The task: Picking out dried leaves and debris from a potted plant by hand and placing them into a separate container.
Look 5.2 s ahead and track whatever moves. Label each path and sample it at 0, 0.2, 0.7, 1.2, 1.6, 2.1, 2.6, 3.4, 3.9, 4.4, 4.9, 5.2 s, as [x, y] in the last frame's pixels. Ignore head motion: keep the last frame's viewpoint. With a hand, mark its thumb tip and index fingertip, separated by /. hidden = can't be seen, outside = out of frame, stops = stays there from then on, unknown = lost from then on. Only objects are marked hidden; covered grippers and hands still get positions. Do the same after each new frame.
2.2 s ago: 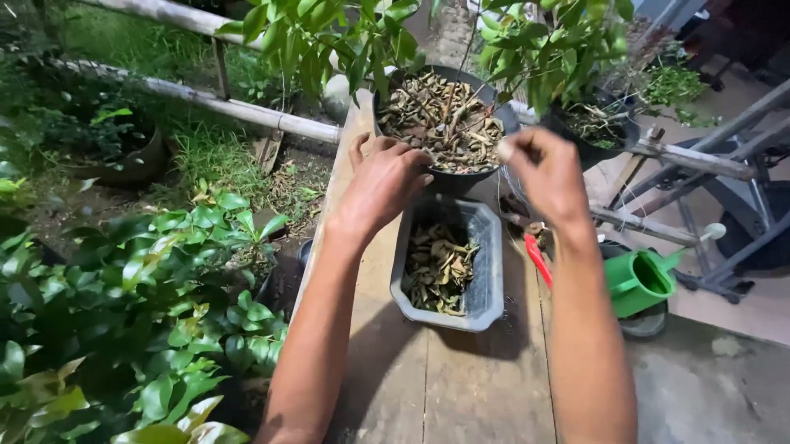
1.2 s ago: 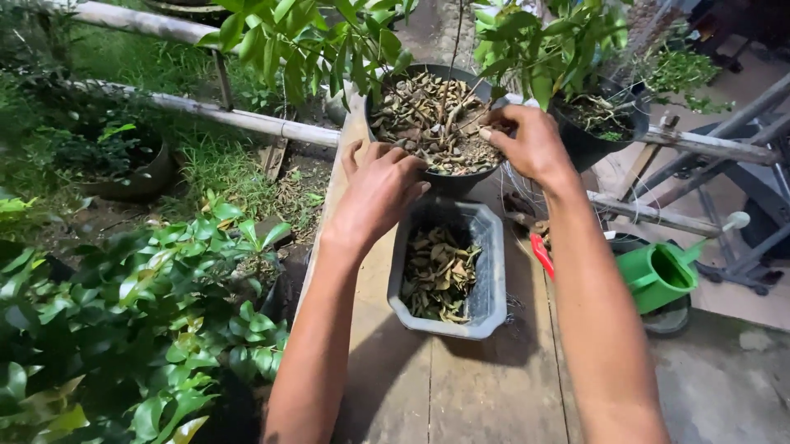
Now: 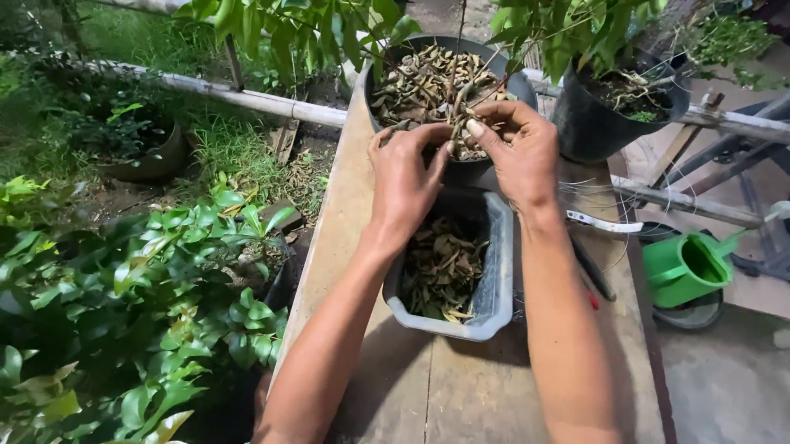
small bunch of dried leaves: [467, 128] [476, 127] [496, 168] [487, 202] [483, 203] [489, 211] hidden hidden hidden hidden hidden hidden
pinch of dried leaves: hidden hidden hidden hidden hidden hidden hidden hidden hidden hidden [469, 138] [467, 186]
left hand: [452, 145]/[454, 128] [453, 134]/[456, 117] [455, 221]/[452, 222] [463, 203]/[465, 201] [468, 197]/[466, 204] [456, 209]/[453, 216] [403, 151]/[406, 144] [408, 163]/[398, 139] [400, 167]/[392, 141] [403, 169]/[394, 142] [407, 164]/[400, 141] [409, 170]/[400, 143]
right hand: [469, 121]/[477, 105] [483, 110]/[489, 99] [498, 163]/[497, 155] [485, 181]/[477, 181] [482, 187]/[479, 183] [478, 189]/[480, 190] [465, 154]/[461, 124] [477, 143]/[472, 121] [443, 157]/[435, 137] [443, 128]/[434, 114] [474, 143]/[462, 141] [480, 191]/[471, 202]

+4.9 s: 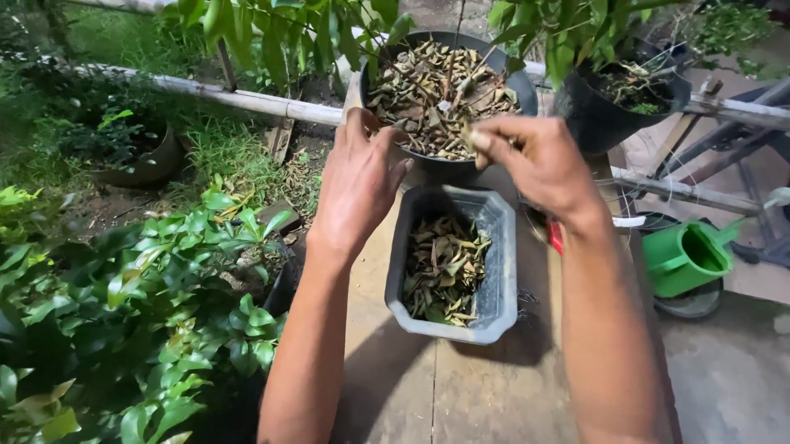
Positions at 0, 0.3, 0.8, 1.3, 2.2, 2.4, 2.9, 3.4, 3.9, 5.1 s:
pinch of dried leaves: [470, 138] [469, 188] hidden hidden hidden hidden hidden hidden hidden hidden
left hand: [407, 166]/[399, 142] [409, 172]/[399, 145] [409, 173]/[398, 144] [409, 176]/[396, 142] [412, 176]/[400, 144] [410, 177]/[399, 144] [379, 221]/[371, 207] [366, 232]/[371, 235] [446, 255]/[447, 246] [420, 171]/[421, 153]
right hand: [476, 143]/[463, 141] [482, 193]/[473, 204] [488, 183]/[479, 177] [441, 133]/[434, 125] [482, 171]/[478, 164] [486, 182]/[478, 180] [477, 237]/[479, 234] [487, 148]/[482, 134] [441, 150]/[434, 144] [463, 157]/[472, 154]

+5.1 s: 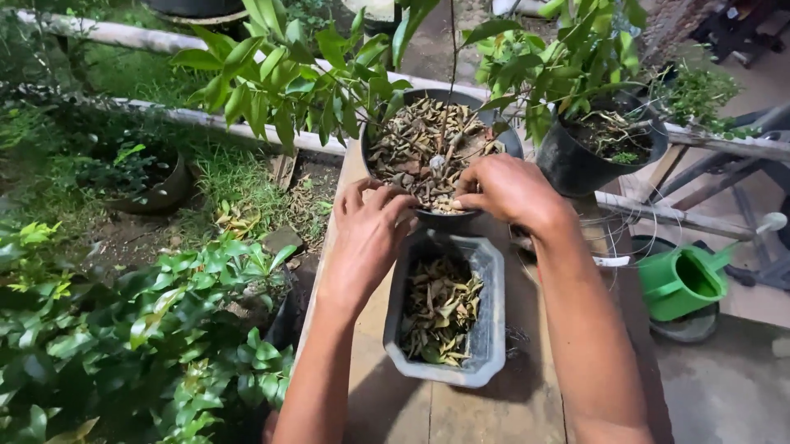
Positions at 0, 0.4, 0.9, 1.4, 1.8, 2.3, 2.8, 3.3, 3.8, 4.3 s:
left hand: [416, 224]/[417, 207] [412, 215]/[416, 194] [459, 304]/[460, 289] [399, 231]/[395, 199] [401, 236]/[391, 195] [394, 238]/[383, 189] [397, 240]/[386, 189] [398, 251]/[382, 188] stops
right hand: [456, 206]/[464, 203] [479, 296]/[475, 288] [445, 206]/[423, 188] [439, 190]/[430, 174] [472, 269]/[455, 257] [404, 193]/[413, 185] [470, 232]/[467, 214] [456, 345]/[460, 354] [457, 344]/[454, 349] [462, 329]/[446, 321]

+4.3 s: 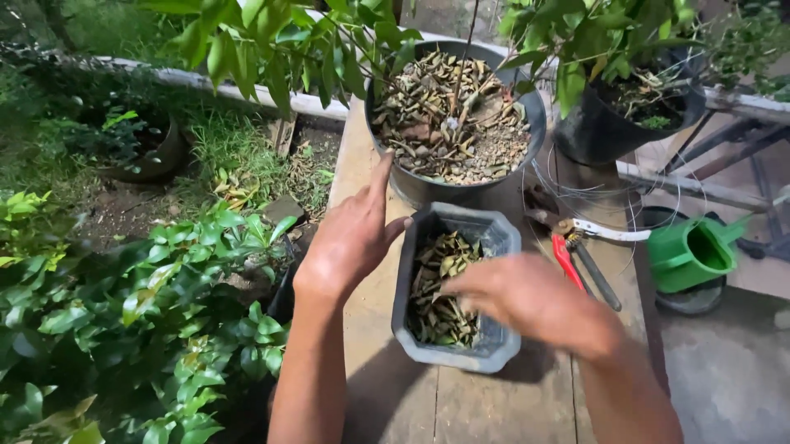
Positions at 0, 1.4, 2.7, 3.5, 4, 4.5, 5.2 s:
right hand: [472, 308]/[455, 298] [478, 189]/[482, 181] [490, 175]/[488, 165] [493, 194]/[482, 176] [488, 167]/[489, 156] [481, 170]/[486, 174] [504, 131]/[518, 120]

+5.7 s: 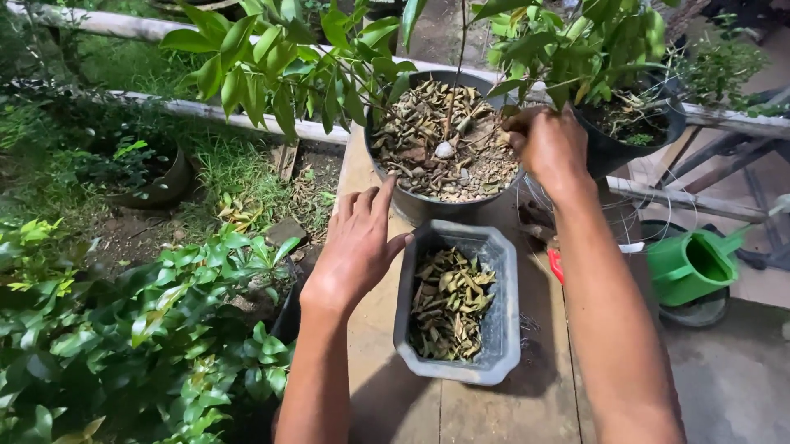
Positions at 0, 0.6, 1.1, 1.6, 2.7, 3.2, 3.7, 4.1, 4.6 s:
curled dried leaf: hidden hidden hidden hidden hidden hidden hidden [458, 172] [480, 238]
left hand: [411, 236]/[392, 176] [412, 237]/[391, 175] [410, 238]/[391, 175] [410, 238]/[388, 175] [401, 239]/[372, 176] [399, 235]/[371, 178] [401, 236]/[373, 177] [401, 224]/[388, 172] [414, 213]/[405, 187]
right hand: [507, 146]/[517, 137] [507, 249]/[494, 246] [511, 162]/[517, 158] [529, 173]/[530, 173] [397, 173]/[384, 156] [384, 153]/[371, 157] [469, 195]/[450, 189] [466, 175]/[456, 168] [486, 230]/[472, 221]

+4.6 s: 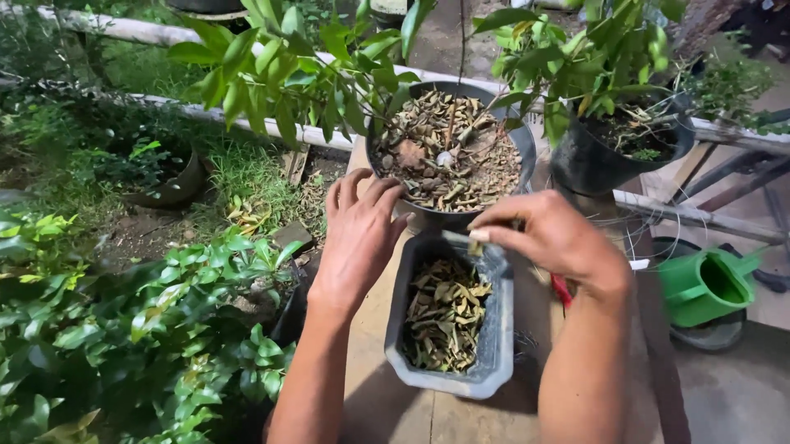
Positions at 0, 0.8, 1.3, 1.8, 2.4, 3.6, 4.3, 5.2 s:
left hand: [411, 220]/[403, 194] [463, 272]/[469, 260] [432, 227]/[425, 221] [424, 231]/[419, 201] [423, 234]/[419, 203] [420, 236]/[419, 200] [427, 232]/[429, 209] [430, 232]/[433, 205]
right hand: [482, 239]/[467, 230] [459, 196]/[460, 193] [478, 220]/[474, 220] [430, 188]/[433, 176] [474, 172]/[464, 151] [447, 181]/[441, 178] [456, 193]/[448, 186] [478, 215]/[474, 189]

